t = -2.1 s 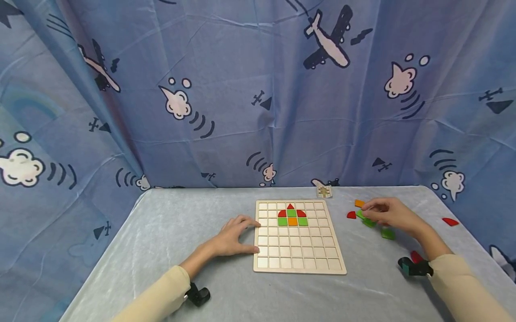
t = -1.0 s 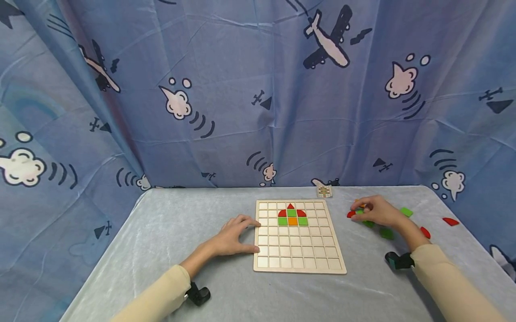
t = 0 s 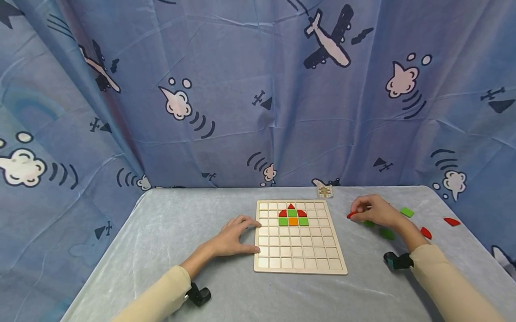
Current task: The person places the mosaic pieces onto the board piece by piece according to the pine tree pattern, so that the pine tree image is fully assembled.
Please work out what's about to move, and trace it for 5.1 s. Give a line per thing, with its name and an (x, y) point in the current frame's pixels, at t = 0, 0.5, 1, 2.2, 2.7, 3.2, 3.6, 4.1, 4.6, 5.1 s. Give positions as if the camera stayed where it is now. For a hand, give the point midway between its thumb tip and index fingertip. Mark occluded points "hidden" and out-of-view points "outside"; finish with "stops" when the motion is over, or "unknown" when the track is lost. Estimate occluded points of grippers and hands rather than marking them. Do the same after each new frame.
red quarter-circle mosaic piece: (352, 215) (346, 213) (331, 212) (293, 219) (281, 220) (276, 220) stops
right hand: (359, 216) (354, 212) (340, 211) (301, 215) (290, 217) (286, 217) (284, 219) (284, 220) (287, 219) (309, 215)

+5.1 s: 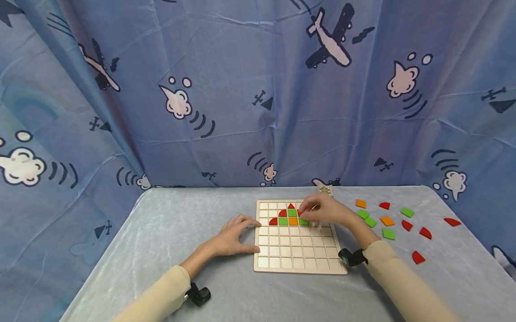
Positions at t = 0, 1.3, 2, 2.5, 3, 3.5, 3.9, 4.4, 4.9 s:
red quarter-circle mosaic piece: (418, 258) (418, 258) (418, 258) (417, 256) (416, 256) (411, 252) (390, 246) (367, 238) (347, 229)
right hand: (309, 215) (405, 228) (422, 250) (421, 255) (421, 256) (418, 251) (399, 242) (378, 235) (359, 229)

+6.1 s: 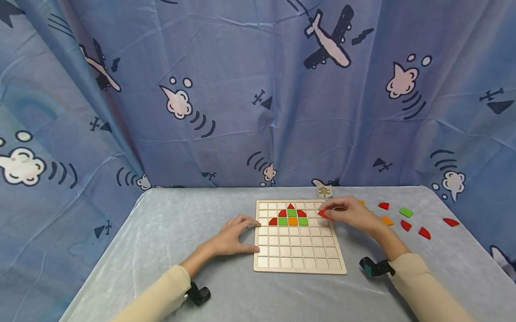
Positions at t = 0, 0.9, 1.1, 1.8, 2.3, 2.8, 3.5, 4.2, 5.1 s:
red quarter-circle mosaic piece: (322, 214) (314, 214) (313, 215) (312, 220) stops
right hand: (330, 212) (319, 211) (319, 214) (320, 219) (320, 220) (329, 217) (369, 215) (392, 227) (392, 234)

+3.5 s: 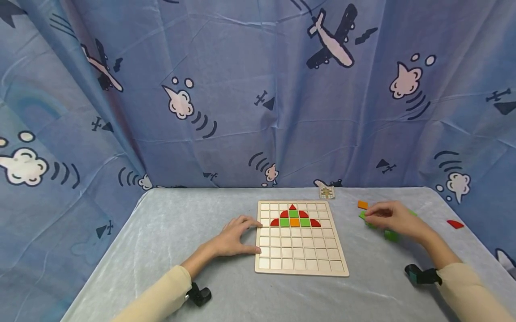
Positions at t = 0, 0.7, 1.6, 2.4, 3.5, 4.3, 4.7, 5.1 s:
green square mosaic piece: (391, 235) (391, 235) (391, 235) (373, 227) (338, 226) (318, 230) (303, 230) (298, 231)
right hand: (372, 217) (395, 229) (395, 236) (378, 224) (345, 222) (326, 226) (310, 227) (306, 229)

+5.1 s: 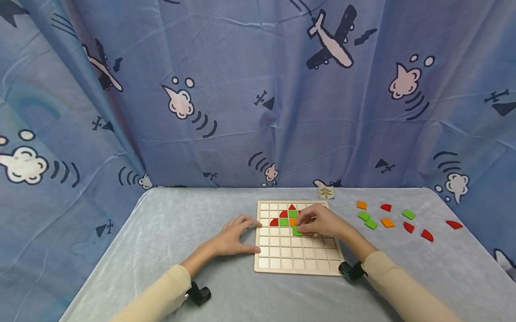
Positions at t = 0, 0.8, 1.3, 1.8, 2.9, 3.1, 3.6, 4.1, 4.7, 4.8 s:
right hand: (305, 229) (305, 228) (318, 224) (342, 222) (391, 218) (396, 219) stops

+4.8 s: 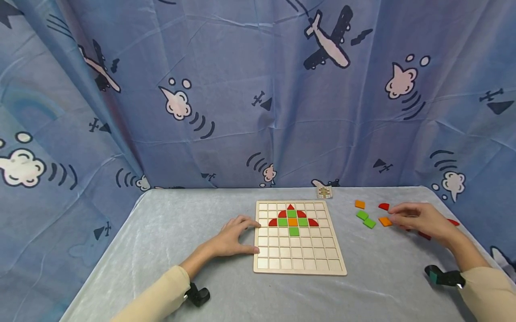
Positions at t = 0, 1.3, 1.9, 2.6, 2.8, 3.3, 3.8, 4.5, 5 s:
red quarter-circle mosaic piece: (406, 226) (406, 226) (406, 226) (406, 226) (405, 224) (404, 222) (394, 214) (371, 213) (347, 223)
right hand: (396, 216) (395, 217) (399, 217) (410, 225) (410, 226) (412, 224) (399, 214) (375, 213) (354, 222)

